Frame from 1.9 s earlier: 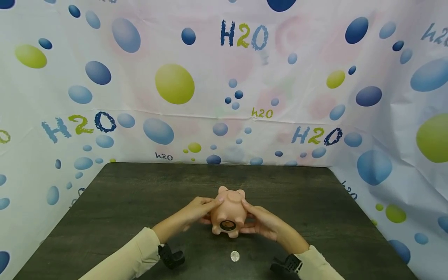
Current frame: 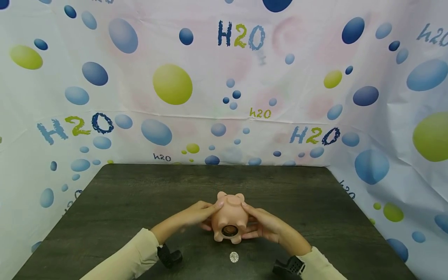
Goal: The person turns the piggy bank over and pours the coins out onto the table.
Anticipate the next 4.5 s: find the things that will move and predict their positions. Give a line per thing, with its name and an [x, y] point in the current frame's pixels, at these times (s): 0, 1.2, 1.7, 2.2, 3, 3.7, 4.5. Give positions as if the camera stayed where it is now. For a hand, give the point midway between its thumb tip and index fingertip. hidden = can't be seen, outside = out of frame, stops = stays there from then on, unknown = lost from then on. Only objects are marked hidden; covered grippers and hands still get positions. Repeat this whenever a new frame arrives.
pink piggy bank: [230, 217] [228, 216] [231, 206] [231, 199] [226, 205] [226, 211] [225, 215]
left hand: [222, 207] [219, 212] [220, 204] [220, 192] [219, 197] [216, 211] [218, 207]
right hand: [238, 210] [240, 213] [242, 205] [243, 194] [236, 200] [235, 213] [234, 209]

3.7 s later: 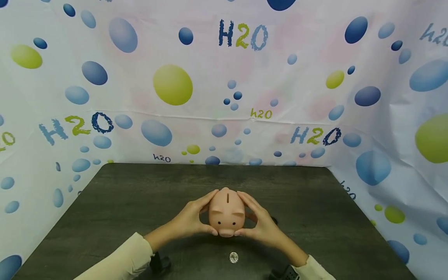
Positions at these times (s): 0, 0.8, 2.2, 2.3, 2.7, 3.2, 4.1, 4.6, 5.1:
pink piggy bank: [227, 212] [226, 216] [226, 209] [227, 212] [230, 212] [228, 219] [234, 187] [228, 217] [229, 218]
left hand: [217, 212] [220, 207] [217, 204] [218, 210] [221, 211] [220, 211] [225, 184] [220, 217] [221, 211]
right hand: [236, 214] [235, 210] [236, 205] [236, 211] [239, 211] [237, 211] [246, 186] [238, 217] [238, 213]

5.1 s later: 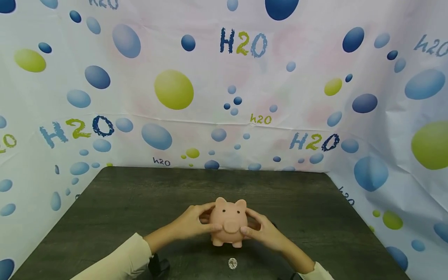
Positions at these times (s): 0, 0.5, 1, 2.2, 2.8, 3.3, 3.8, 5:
pink piggy bank: [229, 222] [226, 224] [235, 188] [230, 221] [231, 219] [241, 191] [235, 217] [228, 217]
left hand: [221, 215] [219, 214] [223, 187] [222, 214] [224, 211] [227, 193] [225, 213] [220, 209]
right hand: [238, 217] [235, 215] [247, 190] [241, 215] [242, 210] unknown

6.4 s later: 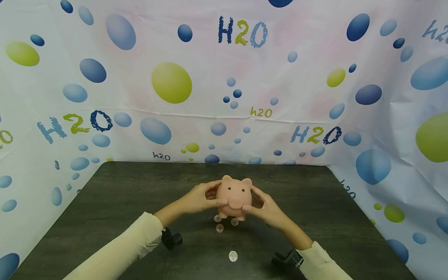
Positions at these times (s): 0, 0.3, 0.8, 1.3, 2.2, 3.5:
pink piggy bank: [234, 198] [230, 207] [230, 203] [233, 201] [231, 201] [198, 202]
left hand: [225, 191] [224, 198] [223, 193] [222, 197] [220, 198] [190, 202]
right hand: [243, 195] [240, 201] [240, 196] [245, 200] [241, 201] [205, 200]

